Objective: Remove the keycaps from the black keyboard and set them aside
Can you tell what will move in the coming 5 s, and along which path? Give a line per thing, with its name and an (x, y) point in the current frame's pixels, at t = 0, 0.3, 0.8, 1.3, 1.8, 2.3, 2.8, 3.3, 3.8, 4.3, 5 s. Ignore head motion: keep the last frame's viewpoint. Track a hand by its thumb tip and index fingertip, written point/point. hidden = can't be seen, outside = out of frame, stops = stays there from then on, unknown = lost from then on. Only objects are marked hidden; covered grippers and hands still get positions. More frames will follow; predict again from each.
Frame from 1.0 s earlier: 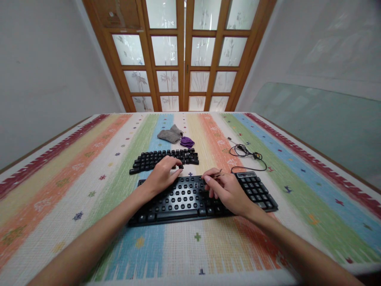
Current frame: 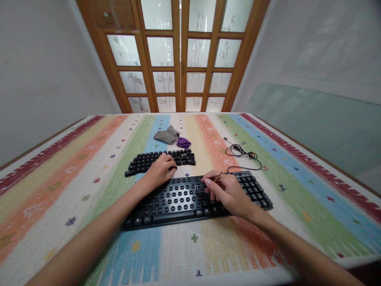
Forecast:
small metal keycap puller: (215, 178) (221, 176) (224, 182) (216, 189) (211, 197) (213, 172) (223, 172) (232, 168) (235, 167) (236, 167) (238, 169)
small black keycap: hidden hidden hidden hidden hidden hidden (204, 191) (197, 198) (202, 202) (191, 186) (180, 168)
left hand: (174, 168)/(176, 170) (174, 168)/(176, 166) (181, 185)/(183, 183) (181, 184)/(183, 183) (181, 185)/(183, 183) (181, 186)/(185, 183) (204, 197)/(204, 191) (205, 208)/(201, 203) (204, 207)/(207, 205) (202, 199)/(208, 197) (180, 171)/(184, 169)
right hand: (205, 180)/(203, 187) (209, 179)/(209, 190) (213, 185)/(214, 195) (208, 190)/(209, 203) (202, 200)/(203, 207) (203, 177)/(207, 188) (211, 174)/(207, 182) (223, 166)/(219, 174) (226, 166)/(223, 175) stops

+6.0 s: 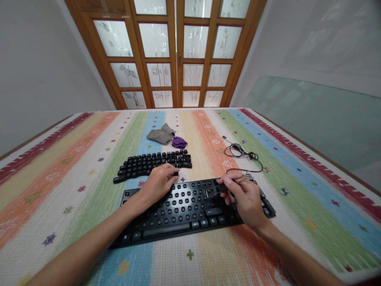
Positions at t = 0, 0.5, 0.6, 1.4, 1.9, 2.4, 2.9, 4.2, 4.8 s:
small metal keycap puller: (237, 179) (238, 179) (237, 179) (236, 179) (236, 179) (251, 178) (227, 212) (219, 207) (218, 208)
left hand: (177, 176)/(181, 174) (178, 173)/(179, 172) (178, 173)/(180, 172) (173, 173)/(181, 168) (173, 174)/(182, 170) (197, 197)/(201, 194) (212, 216)/(207, 217) (219, 216)/(207, 210) (212, 213)/(206, 212)
right hand: (225, 178)/(220, 188) (224, 177)/(219, 187) (224, 177)/(219, 187) (222, 179)/(218, 190) (223, 180)/(219, 191) (239, 177)/(238, 194) (224, 215)/(223, 219) (216, 215)/(222, 209) (217, 212)/(222, 207)

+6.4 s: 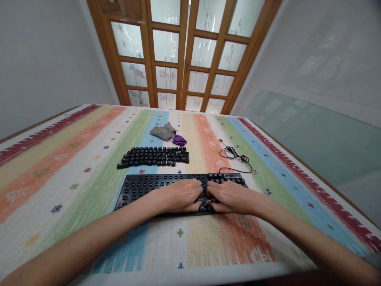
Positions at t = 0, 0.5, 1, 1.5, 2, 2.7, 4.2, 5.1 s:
small metal keycap puller: (208, 203) (209, 203) (208, 204) (210, 203) (200, 171) (185, 169) (183, 166) (167, 192)
wide black Shift keycap: (204, 200) (205, 200) (205, 200) (205, 199) (191, 170) (181, 165) (181, 163) (179, 165)
left hand: (200, 204)/(196, 200) (201, 204)/(197, 199) (201, 204)/(197, 200) (203, 202)/(198, 201) (179, 175)/(180, 171) (136, 175)/(141, 175) (133, 175)/(138, 176) (125, 199)/(117, 198)
right hand: (212, 203)/(213, 201) (211, 202)/(210, 198) (212, 202)/(210, 197) (212, 202)/(212, 198) (198, 173)/(196, 170) (188, 169)/(188, 168) (183, 168)/(183, 164) (160, 185)/(165, 187)

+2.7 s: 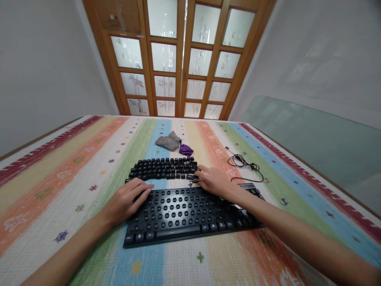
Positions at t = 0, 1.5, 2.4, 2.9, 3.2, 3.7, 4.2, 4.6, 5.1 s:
small metal keycap puller: (195, 180) (193, 178) (183, 210) (176, 232) (169, 231) (161, 216) (139, 214) (138, 216) (136, 207)
left hand: (148, 192)/(152, 191) (145, 192)/(148, 192) (139, 221)/(128, 219) (133, 244)/(127, 239) (132, 247)/(123, 245) (132, 249)/(126, 240) (137, 234)/(126, 237) (134, 234)/(122, 243) (129, 236)/(121, 239)
right hand: (199, 180)/(198, 179) (194, 179)/(193, 175) (176, 203)/(179, 204) (171, 225)/(173, 227) (159, 227)/(163, 234) (143, 220)/(152, 234) (118, 223)/(125, 233) (132, 230)/(133, 229) (114, 240)/(121, 233)

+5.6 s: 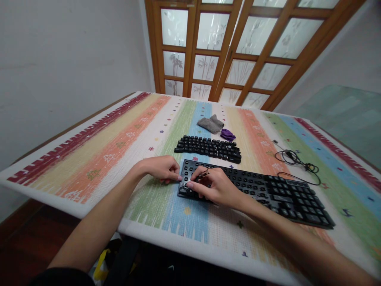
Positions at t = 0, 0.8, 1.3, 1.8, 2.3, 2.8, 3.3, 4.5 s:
small metal keycap puller: (201, 175) (186, 167) (194, 156) (203, 150) (203, 152) (210, 148) (207, 168) (193, 175)
black Ctrl keycap: (183, 191) (181, 190) (185, 180) (189, 170) (186, 166) (179, 155) (179, 153) (181, 151)
left hand: (182, 181)/(172, 183) (175, 183)/(172, 183) (174, 180)/(176, 180) (188, 177)/(192, 166) (187, 170)/(187, 166) (180, 157)/(180, 156) (179, 156)/(181, 153) (183, 155)/(181, 157)
right hand: (187, 186)/(191, 186) (174, 180)/(182, 182) (180, 165)/(189, 173) (190, 158)/(191, 162) (191, 158)/(192, 164) (199, 154)/(199, 159) (196, 184)/(201, 184) (186, 187)/(190, 187)

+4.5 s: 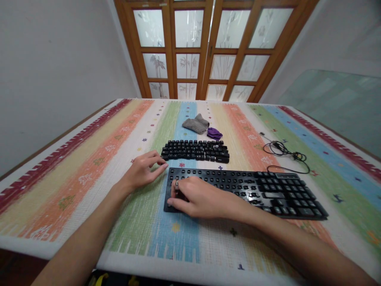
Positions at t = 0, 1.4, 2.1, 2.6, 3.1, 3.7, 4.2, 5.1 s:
small metal keycap puller: (177, 188) (189, 162) (188, 163) (192, 163) (204, 184) (202, 186) (188, 213) (201, 158)
black Windows keycap: hidden (178, 184) (173, 181) (166, 162) (167, 162) (166, 162) (166, 162) hidden
black Alt keycap: (186, 206) (186, 206) (186, 206) (186, 206) (186, 206) (186, 206) (187, 193) (189, 173)
left hand: (166, 165)/(166, 167) (179, 189)/(176, 186) (176, 185)/(175, 183) (166, 167)/(166, 164) (168, 165)/(169, 162) (167, 165)/(168, 162) (167, 164)/(169, 161) (169, 166)/(172, 161)
right hand: (169, 203)/(176, 202) (176, 176)/(179, 180) (177, 174)/(179, 179) (182, 174)/(182, 177) (188, 194)/(195, 205) (187, 193)/(192, 208) (175, 220)/(182, 217) (187, 160)/(189, 171)

